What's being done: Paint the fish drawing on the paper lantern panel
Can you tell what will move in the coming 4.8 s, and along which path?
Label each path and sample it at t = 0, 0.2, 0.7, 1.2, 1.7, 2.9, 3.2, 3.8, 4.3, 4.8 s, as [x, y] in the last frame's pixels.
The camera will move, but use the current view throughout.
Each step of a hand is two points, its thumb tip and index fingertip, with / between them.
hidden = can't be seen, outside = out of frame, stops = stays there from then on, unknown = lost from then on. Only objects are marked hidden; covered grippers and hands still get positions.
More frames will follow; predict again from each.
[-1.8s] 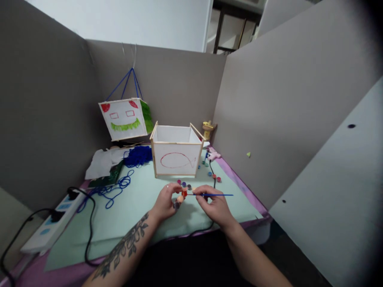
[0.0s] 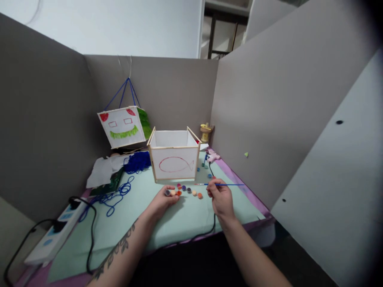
blue paintbrush: [220, 185] [221, 185] [219, 182] [196, 167] [189, 166] [184, 166] stops
strip of small paint pots: [173, 193] [171, 194] [166, 196] stops
left hand: [181, 196]/[175, 190] [178, 198]/[171, 190] [155, 189]/[151, 183] [159, 178]/[157, 181] [163, 181]/[163, 185] stops
right hand: [210, 183]/[211, 186] [211, 182]/[212, 186] [208, 180]/[209, 183] [184, 164]/[184, 161] [180, 162]/[177, 160] [176, 163]/[173, 161] stops

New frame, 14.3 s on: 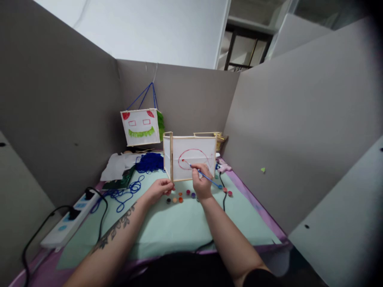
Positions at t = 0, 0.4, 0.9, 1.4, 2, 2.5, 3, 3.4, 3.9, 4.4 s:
blue paintbrush: [202, 173] [209, 176] [191, 192] [190, 194] [190, 192] [189, 192] [189, 191] [188, 191] [185, 191] [188, 188]
right hand: [196, 169]/[192, 167] [201, 173]/[197, 175] [185, 194]/[183, 197] [184, 196]/[181, 198] [185, 193]/[182, 198] [184, 194]/[181, 197] [185, 193]/[182, 196] [183, 192]/[181, 196] [181, 193]/[180, 196] [184, 189]/[182, 194]

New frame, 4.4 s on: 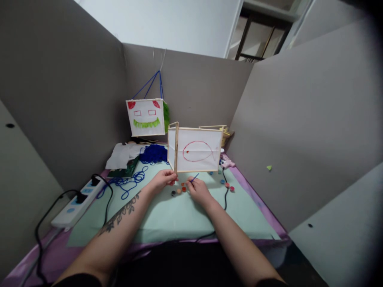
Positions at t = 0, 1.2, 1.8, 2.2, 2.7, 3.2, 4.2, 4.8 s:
blue paintbrush: [191, 181] [209, 165] [205, 164] stops
right hand: [187, 182]/[185, 186] [201, 161]/[197, 160] stops

